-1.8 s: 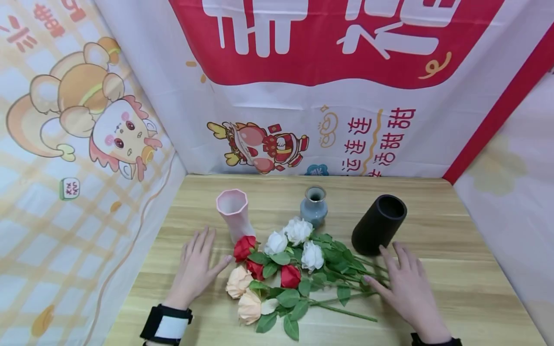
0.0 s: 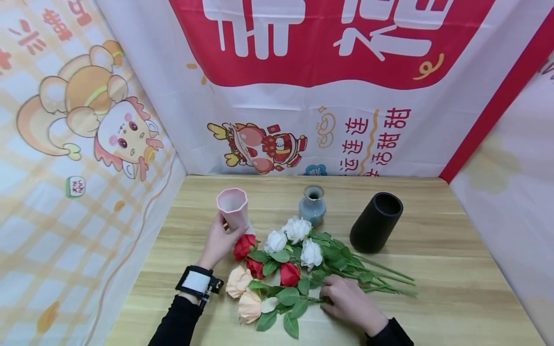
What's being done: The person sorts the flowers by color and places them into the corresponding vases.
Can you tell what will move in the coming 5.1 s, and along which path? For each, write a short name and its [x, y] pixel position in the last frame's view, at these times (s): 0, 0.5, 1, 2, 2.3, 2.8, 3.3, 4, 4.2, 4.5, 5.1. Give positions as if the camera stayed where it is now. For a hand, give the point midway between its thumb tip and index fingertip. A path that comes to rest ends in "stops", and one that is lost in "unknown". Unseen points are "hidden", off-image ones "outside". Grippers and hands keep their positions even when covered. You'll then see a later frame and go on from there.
peach rose: [250, 306] [251, 306] [254, 303] [262, 274] [267, 255] [274, 231] [279, 198] [364, 133] [375, 128] [374, 114] [379, 100]
right hand: [317, 302] [310, 300] [315, 293] [327, 270] [333, 264] [339, 248] [335, 235] [338, 217] [335, 212] [329, 204] [317, 184]

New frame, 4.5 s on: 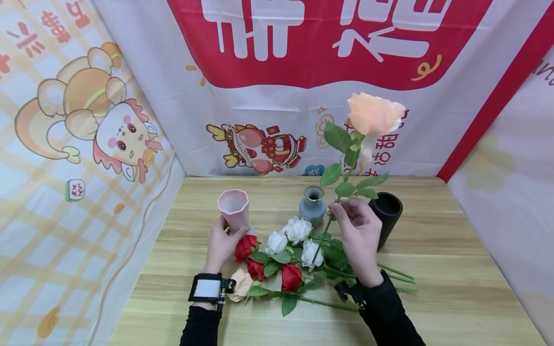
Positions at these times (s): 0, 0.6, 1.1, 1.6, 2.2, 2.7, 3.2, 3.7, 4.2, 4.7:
peach rose: [375, 115] [378, 100] [381, 93] [388, 99] [374, 111] [377, 115] [330, 130] [273, 147] [242, 136] [208, 136]
right hand: [331, 205] [319, 185] [310, 176] [302, 173] [286, 172] [285, 171] [262, 183] [242, 195] [237, 198] [238, 199]

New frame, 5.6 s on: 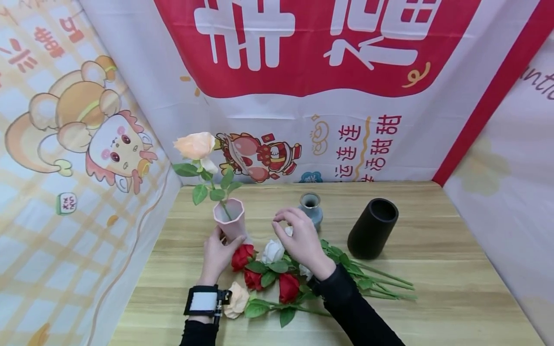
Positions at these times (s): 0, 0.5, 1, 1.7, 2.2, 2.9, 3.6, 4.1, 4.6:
right hand: [269, 223] [283, 240] [286, 251] [288, 292] [291, 303] [294, 307] [294, 305] [296, 307] [299, 302]

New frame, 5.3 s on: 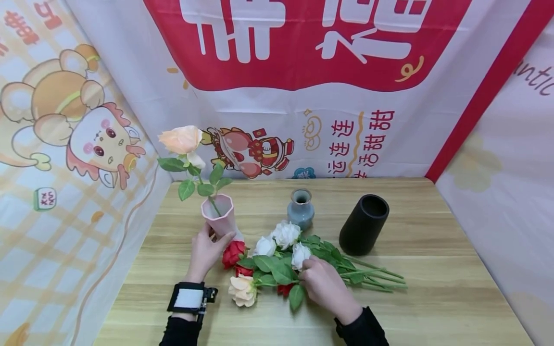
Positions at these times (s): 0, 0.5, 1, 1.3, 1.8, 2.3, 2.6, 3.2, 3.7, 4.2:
peach rose: [242, 290] [237, 280] [238, 257] [237, 248] [237, 246] [236, 241] [237, 230] [256, 194] [282, 170] [305, 158]
right hand: [297, 282] [295, 271] [297, 266] [297, 259] [297, 257] [298, 252] [299, 245] [301, 235] [304, 226] [305, 223]

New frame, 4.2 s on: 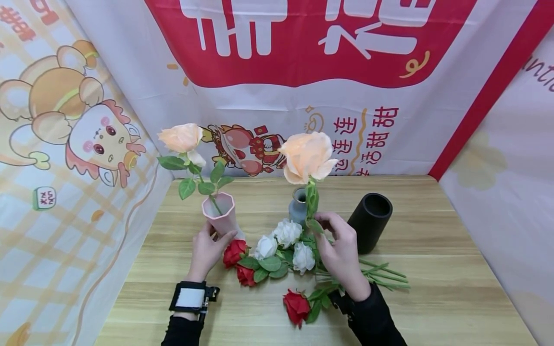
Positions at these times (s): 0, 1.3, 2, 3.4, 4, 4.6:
peach rose: [307, 157] [351, 132] [375, 131] [299, 150] [249, 171] [231, 185]
right hand: [307, 222] [290, 195] [286, 183] [243, 188] [223, 202] [238, 227]

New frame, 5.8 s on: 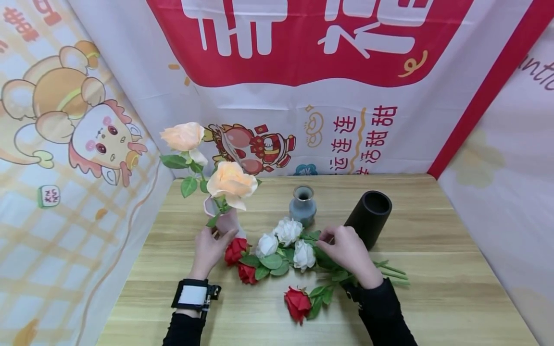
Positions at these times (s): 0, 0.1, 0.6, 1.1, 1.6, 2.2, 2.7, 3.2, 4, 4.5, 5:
red rose: [298, 304] [298, 304] [298, 304] [298, 304] [298, 304] [298, 306] [295, 305] [288, 296] [288, 298] [285, 290] [285, 286]
left hand: [227, 224] [227, 225] [227, 225] [230, 242] [263, 230] [276, 211] [278, 204] [285, 195] [303, 201] [302, 204] [301, 205]
right hand: [314, 243] [321, 248] [336, 265] [337, 286] [330, 282] [333, 283] [331, 287] [327, 282] [324, 279] [319, 276] [320, 273]

